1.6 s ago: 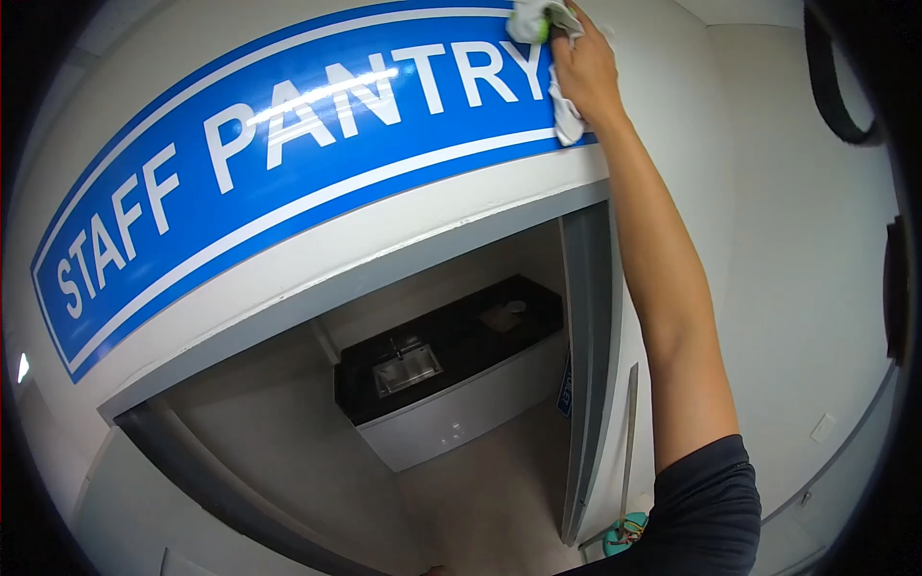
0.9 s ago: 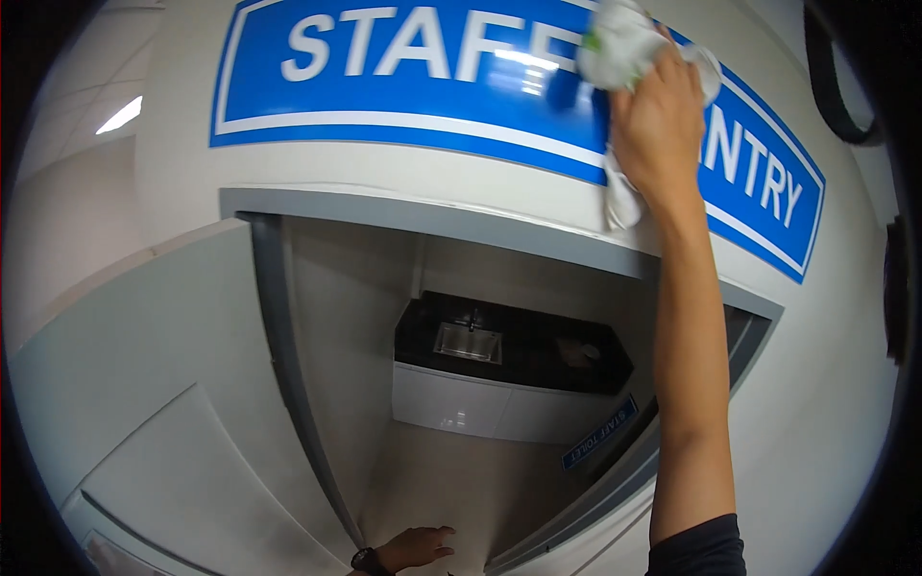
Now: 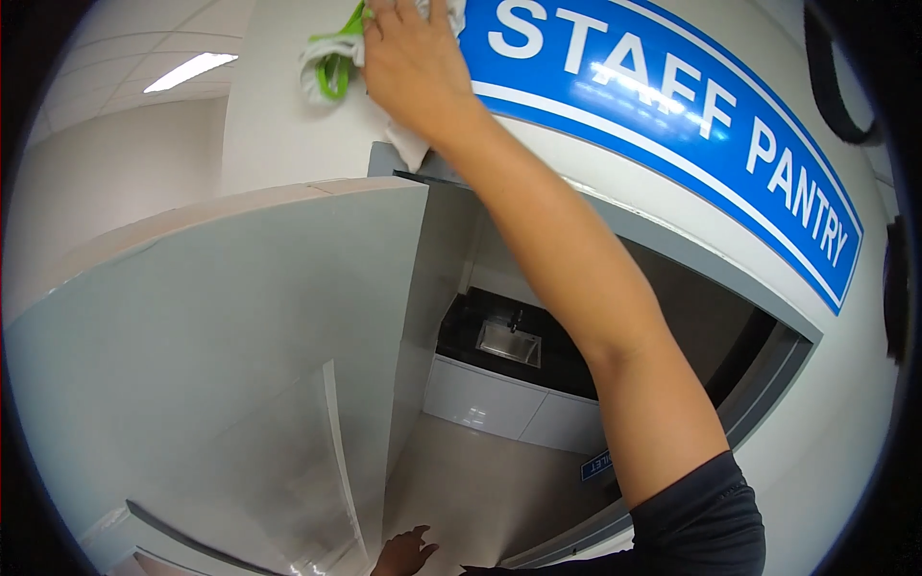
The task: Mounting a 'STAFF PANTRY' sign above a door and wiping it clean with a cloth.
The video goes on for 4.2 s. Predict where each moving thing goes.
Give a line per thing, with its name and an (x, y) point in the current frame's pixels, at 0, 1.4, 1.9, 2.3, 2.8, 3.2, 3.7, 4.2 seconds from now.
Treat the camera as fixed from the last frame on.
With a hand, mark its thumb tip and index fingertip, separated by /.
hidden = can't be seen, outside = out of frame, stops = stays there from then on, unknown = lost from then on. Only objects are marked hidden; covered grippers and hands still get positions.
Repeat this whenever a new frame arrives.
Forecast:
white cloth with green trim: (350, 65) (833, 229) (811, 260) (772, 249) (778, 261) (780, 261) (772, 261) (773, 264)
right hand: (381, 45)/(384, 6) (842, 225)/(851, 210) (805, 255)/(814, 232) (773, 241)/(782, 217) (779, 252)/(797, 224) (779, 251)/(805, 220) (774, 248)/(787, 213) (778, 249)/(787, 214)

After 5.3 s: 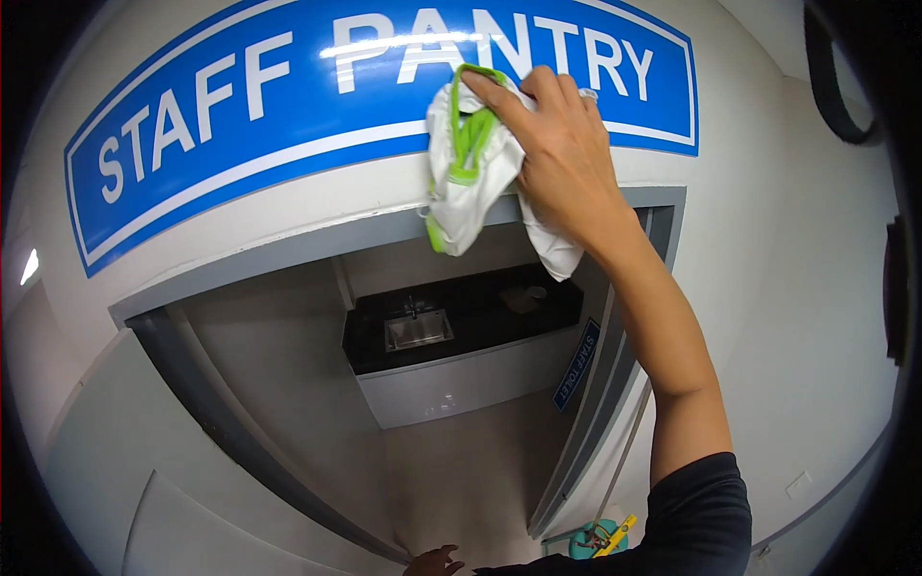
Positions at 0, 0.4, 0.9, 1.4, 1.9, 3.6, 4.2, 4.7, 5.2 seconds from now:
white cloth with green trim: (478, 158) (484, 161) (480, 178) (473, 155) (482, 163) (360, 154) (597, 90) (670, 90) (286, 77)
left hand: (462, 564)/(453, 547) (463, 568)/(457, 550) outside/(451, 565) (462, 574)/(453, 556) (460, 569)/(453, 551) (468, 571)/(462, 551) (480, 558)/(472, 542) (485, 557)/(481, 539) (457, 556)/(447, 538)
right hand: (500, 132)/(476, 84) (498, 133)/(474, 87) (510, 150)/(484, 103) (492, 123)/(473, 66) (498, 126)/(479, 71) (356, 71)/(345, 44) (608, 24)/outside (685, 50)/(692, 48) outside

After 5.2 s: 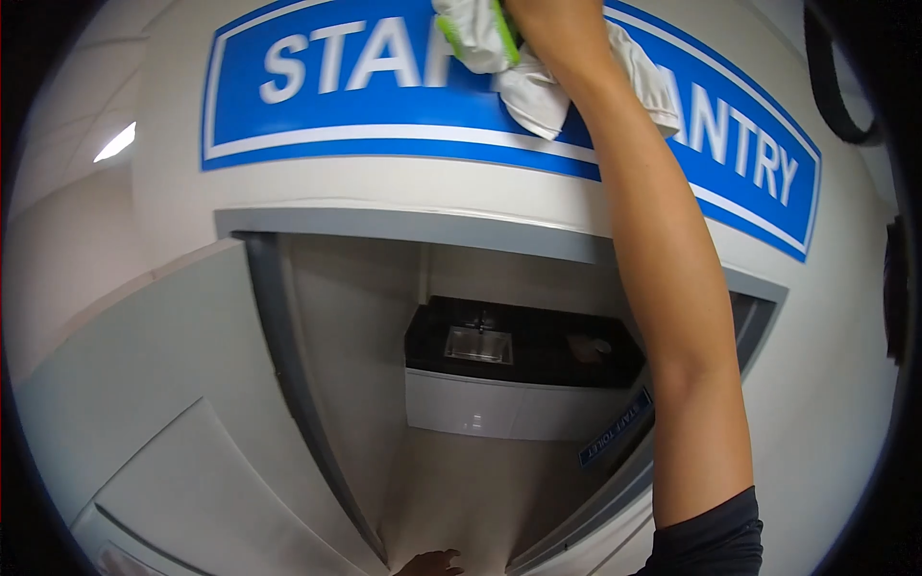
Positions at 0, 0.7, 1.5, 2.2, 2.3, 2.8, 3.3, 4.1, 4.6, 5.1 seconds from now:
white cloth with green trim: (519, 65) (255, 110) (726, 174) (708, 105) (594, 50) (296, 123) (252, 144) (249, 78) (736, 186) (782, 186)
left hand: (460, 570)/(456, 551) (392, 565)/(383, 549) (434, 572)/(433, 554) (463, 567)/(460, 548) (454, 563)/(452, 544) (411, 561)/(405, 546) (414, 564)/(407, 548) (415, 574)/(407, 561) (434, 563)/(434, 552) outside/(453, 561)
right hand: outside (224, 46)/(222, 35) (747, 141)/(745, 128) (689, 110)/(685, 82) (590, 67)/(573, 35) (223, 63)/(235, 20) (216, 124)/(217, 75) (263, 49)/(267, 4) (764, 124)/(771, 98) (766, 187)/(769, 157)

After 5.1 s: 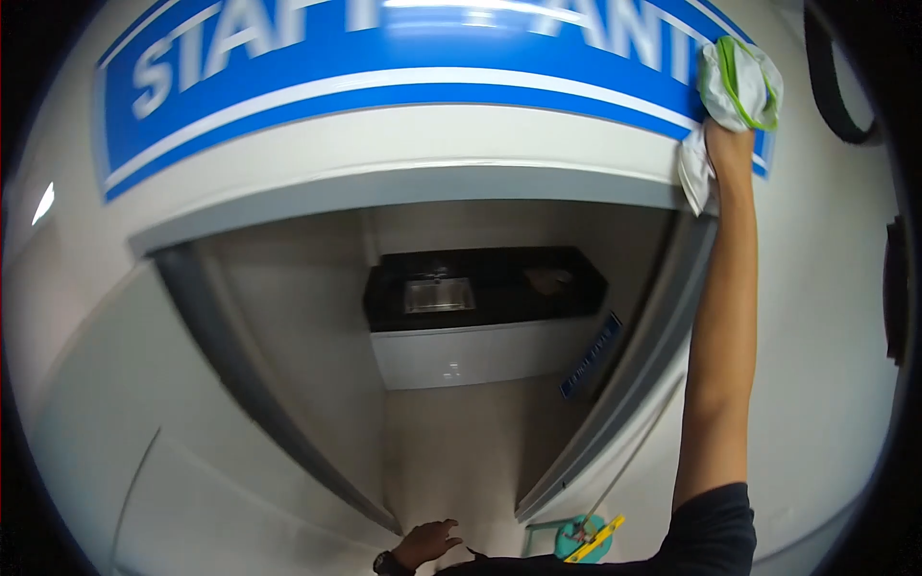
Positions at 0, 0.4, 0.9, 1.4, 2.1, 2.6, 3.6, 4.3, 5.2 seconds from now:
white cloth with green trim: (732, 98) (231, 145) (151, 220) (156, 221) (432, 487) outside outside (437, 566) (429, 574)
left hand: (462, 540)/(456, 524) (446, 545)/(436, 530) (416, 560)/(404, 549) (420, 557)/(408, 544) (416, 520)/(413, 498) outside outside outside/(439, 567) outside
right hand: (713, 99)/(714, 67) (232, 93)/(197, 69) (140, 206)/(114, 185) (150, 178)/(124, 194) (464, 473)/(434, 462) (466, 537)/(455, 523) (526, 543)/(521, 536) (530, 546)/(524, 539) (551, 552)/(547, 547)

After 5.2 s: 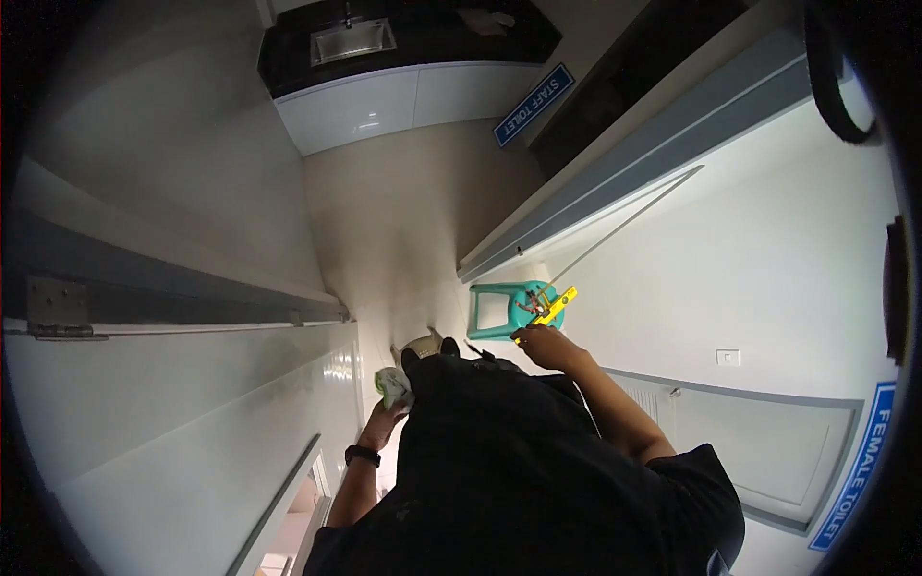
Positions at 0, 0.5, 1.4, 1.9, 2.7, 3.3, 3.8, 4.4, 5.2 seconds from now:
left hand: (405, 401)/(405, 390) (418, 393)/(398, 377) (413, 412)/(410, 402) (410, 411)/(402, 392) (389, 450)/(384, 442) (358, 389)/(355, 379) (392, 478)/(390, 475) (382, 451)/(381, 445) (374, 456)/(373, 451)
right hand: (521, 347)/(515, 340) (521, 354)/(515, 347) (524, 356)/(520, 351) (540, 361)/(534, 355) (507, 348)/(506, 344) (469, 261)/(467, 255) (515, 414)/(518, 413) (520, 427)/(520, 422) (504, 424)/(504, 421)

